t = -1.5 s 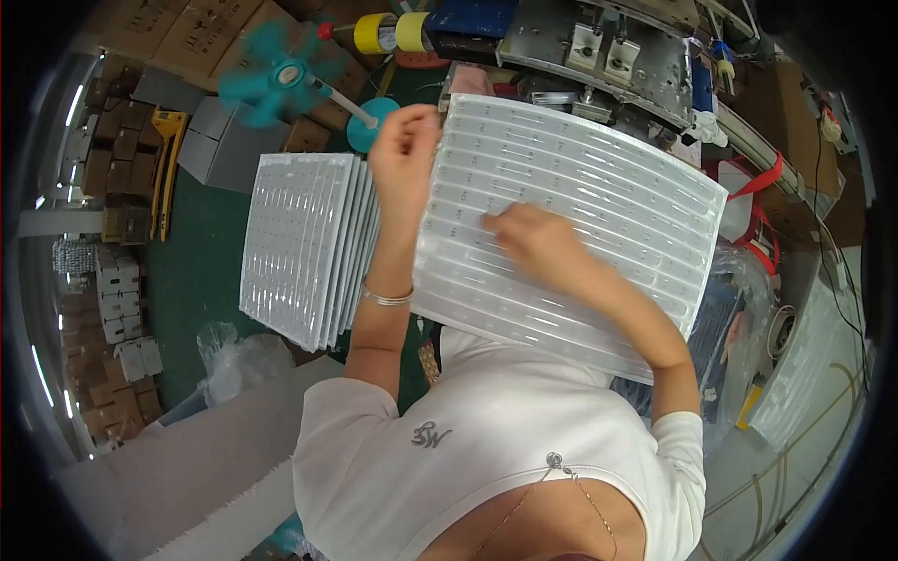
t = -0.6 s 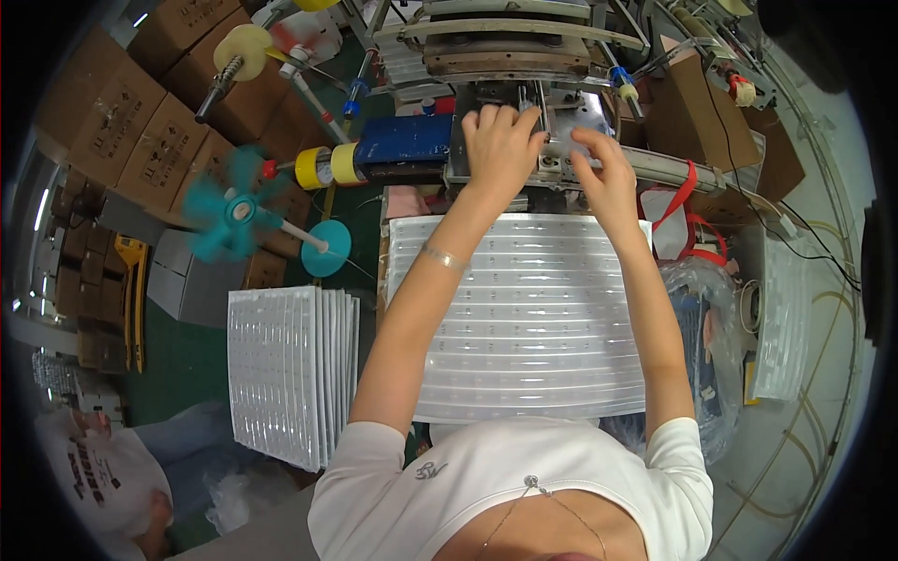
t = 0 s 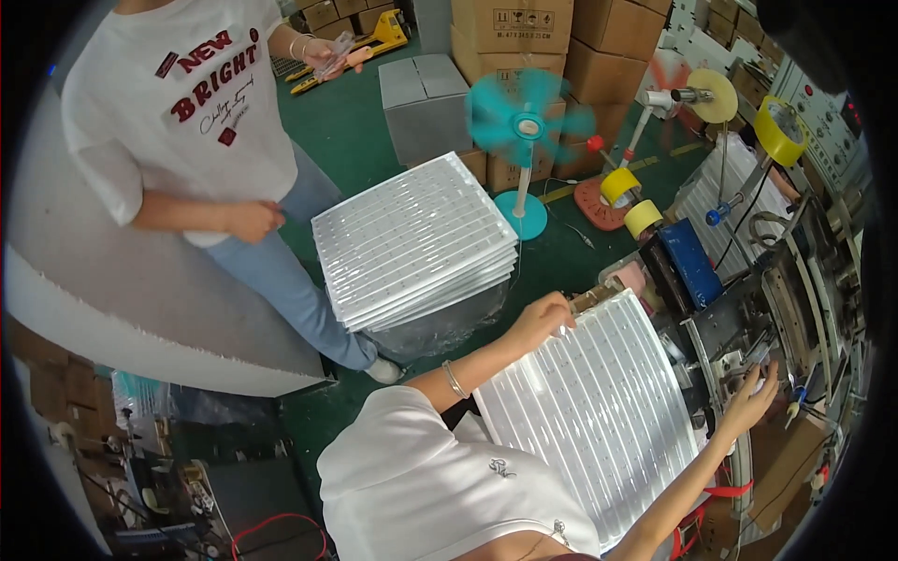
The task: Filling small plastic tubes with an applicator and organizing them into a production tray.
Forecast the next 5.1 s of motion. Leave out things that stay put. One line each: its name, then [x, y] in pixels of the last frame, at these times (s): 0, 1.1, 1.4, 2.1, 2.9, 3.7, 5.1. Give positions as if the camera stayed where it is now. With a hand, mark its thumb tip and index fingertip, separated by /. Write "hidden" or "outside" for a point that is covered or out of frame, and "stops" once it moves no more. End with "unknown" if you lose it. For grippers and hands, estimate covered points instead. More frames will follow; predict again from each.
clear plastic tube with printed lettering: hidden [300, 160] [300, 160] [376, 222] [569, 422] [576, 416] [577, 421]
small frosted plastic tube: hidden hidden hidden hidden [511, 432] [530, 411] [531, 414]
left hand: [564, 311]/[570, 315] [512, 286]/[518, 273] [376, 230]/[341, 208] [358, 265]/[321, 247] [546, 431]/[552, 420] [552, 437]/[565, 400] [556, 434]/[568, 398]
right hand: [759, 371]/[774, 362] [639, 440]/[638, 433] [620, 444]/[620, 438] [610, 441]/[611, 433] [637, 457]/[630, 422] [636, 441]/[634, 425] [639, 447]/[634, 421]

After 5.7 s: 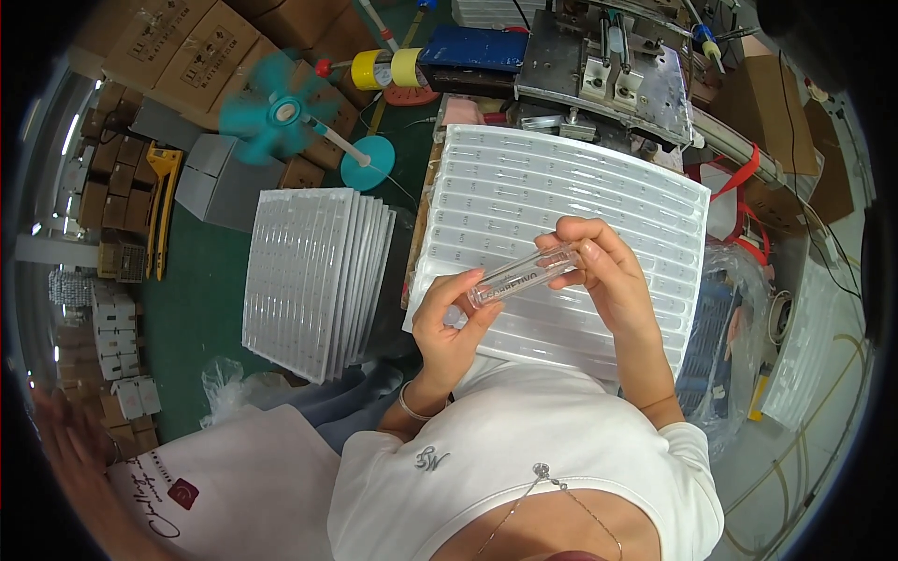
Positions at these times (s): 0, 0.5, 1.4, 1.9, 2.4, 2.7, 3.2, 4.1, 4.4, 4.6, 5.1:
clear plastic tube with printed lettering: [525, 275] [516, 265] stops
small frosted plastic tube: [455, 317] [450, 300] [442, 294] [443, 300] [454, 305] [458, 306] [461, 307] [459, 299] [459, 299] [460, 299] [466, 296]
left hand: [499, 304]/[475, 270] [480, 291]/[478, 271] [484, 287]/[462, 250] [486, 287]/[460, 254] [489, 286]/[473, 262] [493, 287]/[476, 263] [494, 289]/[478, 266] [498, 287]/[474, 258] [499, 286]/[475, 257] [499, 286]/[475, 257] [505, 285]/[484, 255]
right hand: [583, 238]/[553, 227] [583, 240]/[550, 226] [579, 240]/[543, 236] [568, 245]/[539, 235] [559, 250]/[541, 226] [560, 246]/[543, 225] [562, 245]/[543, 225] [557, 255]/[543, 224] stops

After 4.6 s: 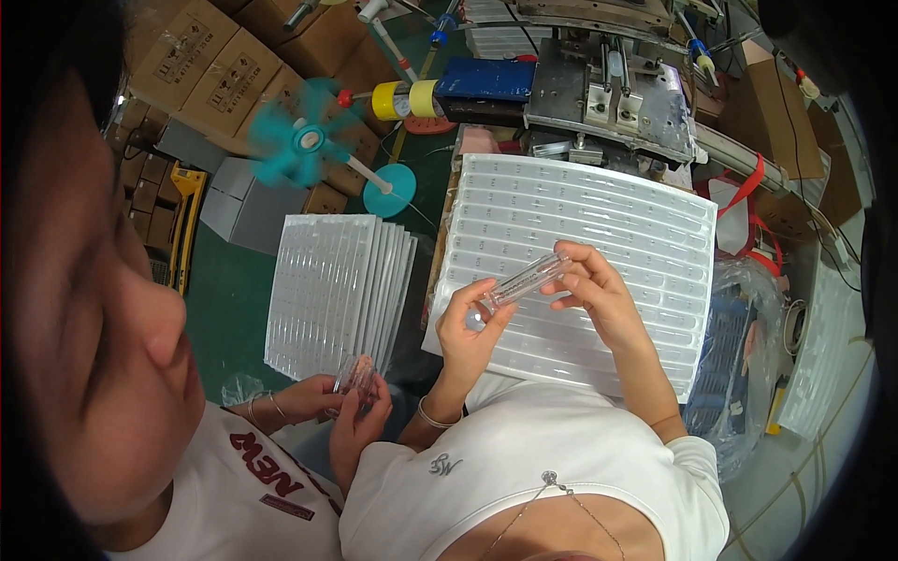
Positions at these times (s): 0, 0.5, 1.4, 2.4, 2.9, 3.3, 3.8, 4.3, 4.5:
applicator wand with peach cap: [84, 379] [84, 379] [84, 379] [84, 379] [84, 379] [536, 228] [597, 220] [615, 248] [603, 256]
left hand: [512, 306]/[489, 279] [518, 305]/[497, 277] [527, 306]/[507, 278] [527, 307]/[506, 279] [523, 311]/[504, 287] [512, 315]/[500, 295] stops
right hand: [566, 275]/[553, 246] [569, 276]/[560, 246] [576, 276]/[566, 250] [575, 277]/[564, 250] [574, 236]/[557, 221] [549, 218]/[537, 199] [645, 209]/[631, 199] [654, 240]/[641, 229] [641, 245]/[629, 234]

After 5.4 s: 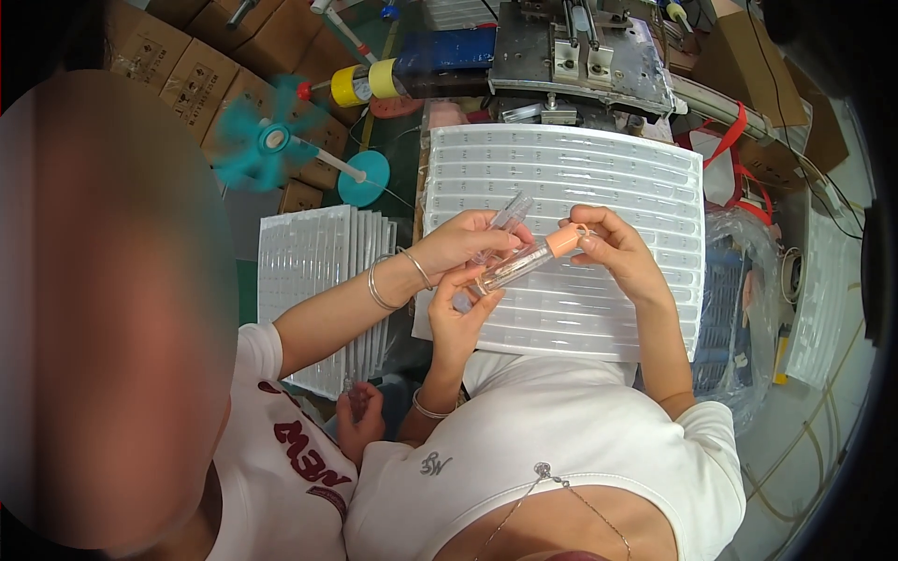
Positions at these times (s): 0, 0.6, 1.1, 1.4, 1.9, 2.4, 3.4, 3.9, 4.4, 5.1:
clear plastic tube with printed lettering: [512, 268] [514, 273] [511, 275] [519, 279] [525, 280] stops
applicator wand with peach cap: [556, 247] [558, 250] [551, 248] [560, 260] stops
small frosted plastic tube: [462, 302] [463, 306] [465, 306] [469, 307] [472, 306] [474, 306] [479, 307] stops
left hand: [501, 291]/[479, 269] [499, 297]/[480, 272] [502, 298]/[482, 275] [506, 302]/[488, 275] [511, 299]/[494, 274] stops
right hand: [582, 235]/[569, 216] [583, 231]/[574, 232] [584, 235]/[570, 224] [570, 237]/[568, 239] [576, 238]/[569, 241] [573, 242]/[566, 239] [578, 245]/[568, 232] [571, 261]/[560, 246] [574, 239]/[553, 243] [590, 226]/[560, 238]

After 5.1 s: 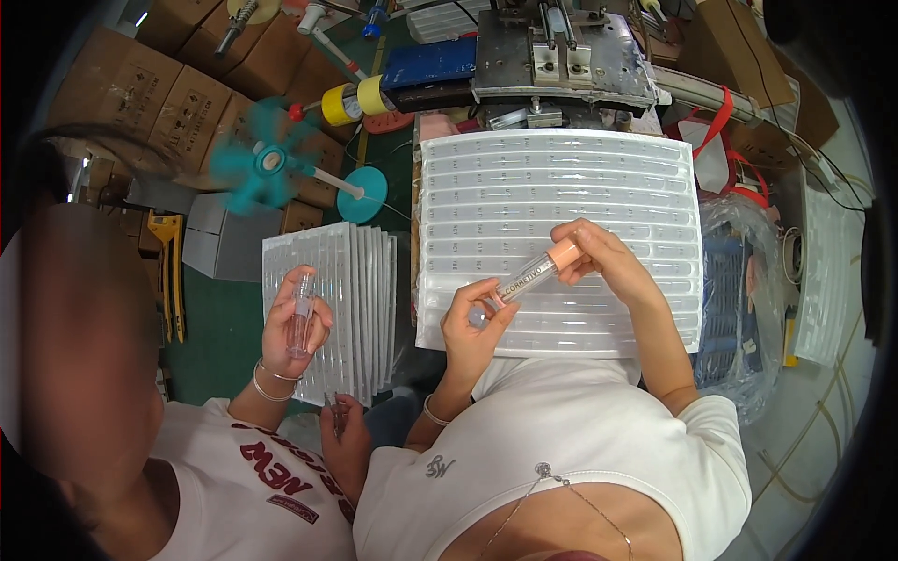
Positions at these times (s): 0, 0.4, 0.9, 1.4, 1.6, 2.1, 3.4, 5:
clear plastic tube with printed lettering: [523, 282] [526, 281] [533, 284] [546, 293] [551, 292] [541, 299] [550, 296] hidden
applicator wand with peach cap: [557, 258] [561, 256] [561, 253] [563, 256] [569, 253] [565, 262] [575, 261] [595, 273]
left hand: [514, 305]/[494, 280] [515, 306]/[495, 278] [522, 307]/[509, 286] [547, 319]/[538, 277] [549, 320]/[541, 275] [534, 322]/[532, 282] [546, 322]/[539, 281] [390, 320]/[440, 294]
right hand: [580, 223]/[553, 239] [591, 217]/[554, 236] [579, 218]/[550, 228] [564, 218]/[553, 233] [571, 228]/[557, 235] [574, 238]/[561, 238] [575, 239]/[564, 250] [542, 247]/[547, 254]

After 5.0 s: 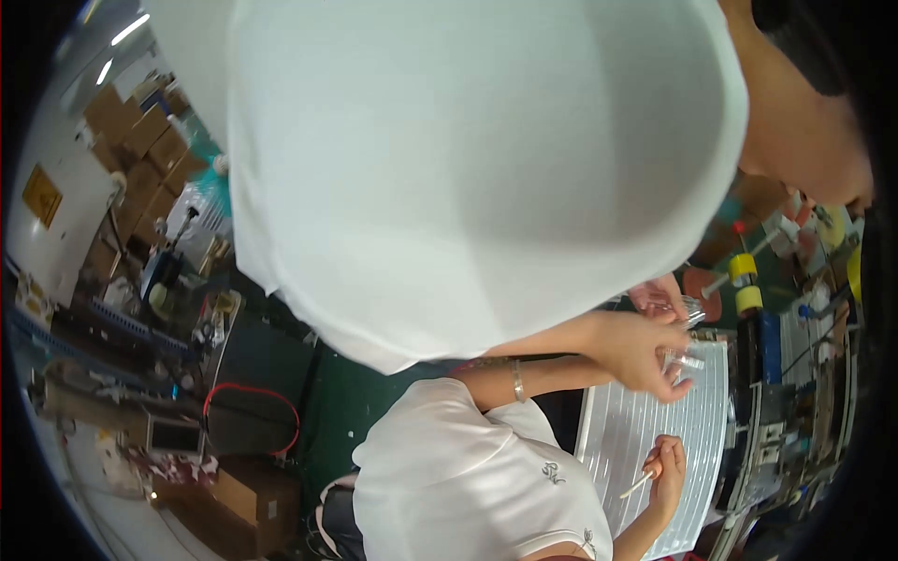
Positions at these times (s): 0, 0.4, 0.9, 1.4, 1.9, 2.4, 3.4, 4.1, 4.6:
applicator wand with peach cap: [641, 481] [641, 473] [626, 461] [666, 438] [685, 438] [686, 436] [683, 428] [681, 418] [670, 416]
clear plastic tube: [679, 365] [679, 365] [679, 365] [679, 365] [679, 365] [679, 365] [679, 365] [676, 404] [679, 398]
left hand: [669, 329]/[681, 368] [630, 354]/[628, 340] [600, 419]/[621, 415] [644, 400]/[665, 411] [648, 399]/[671, 400] [653, 384]/[670, 407] [648, 376]/[656, 401] [649, 386]/[662, 411] [642, 382]/[649, 391]
right hand: [668, 439]/[659, 443] [661, 431]/[651, 435] [640, 463]/[646, 449] [679, 438]/[675, 432] [704, 444]/[698, 438] [706, 442]/[701, 436] [703, 434]/[699, 428] [682, 424]/[690, 414] [672, 429]/[681, 415]

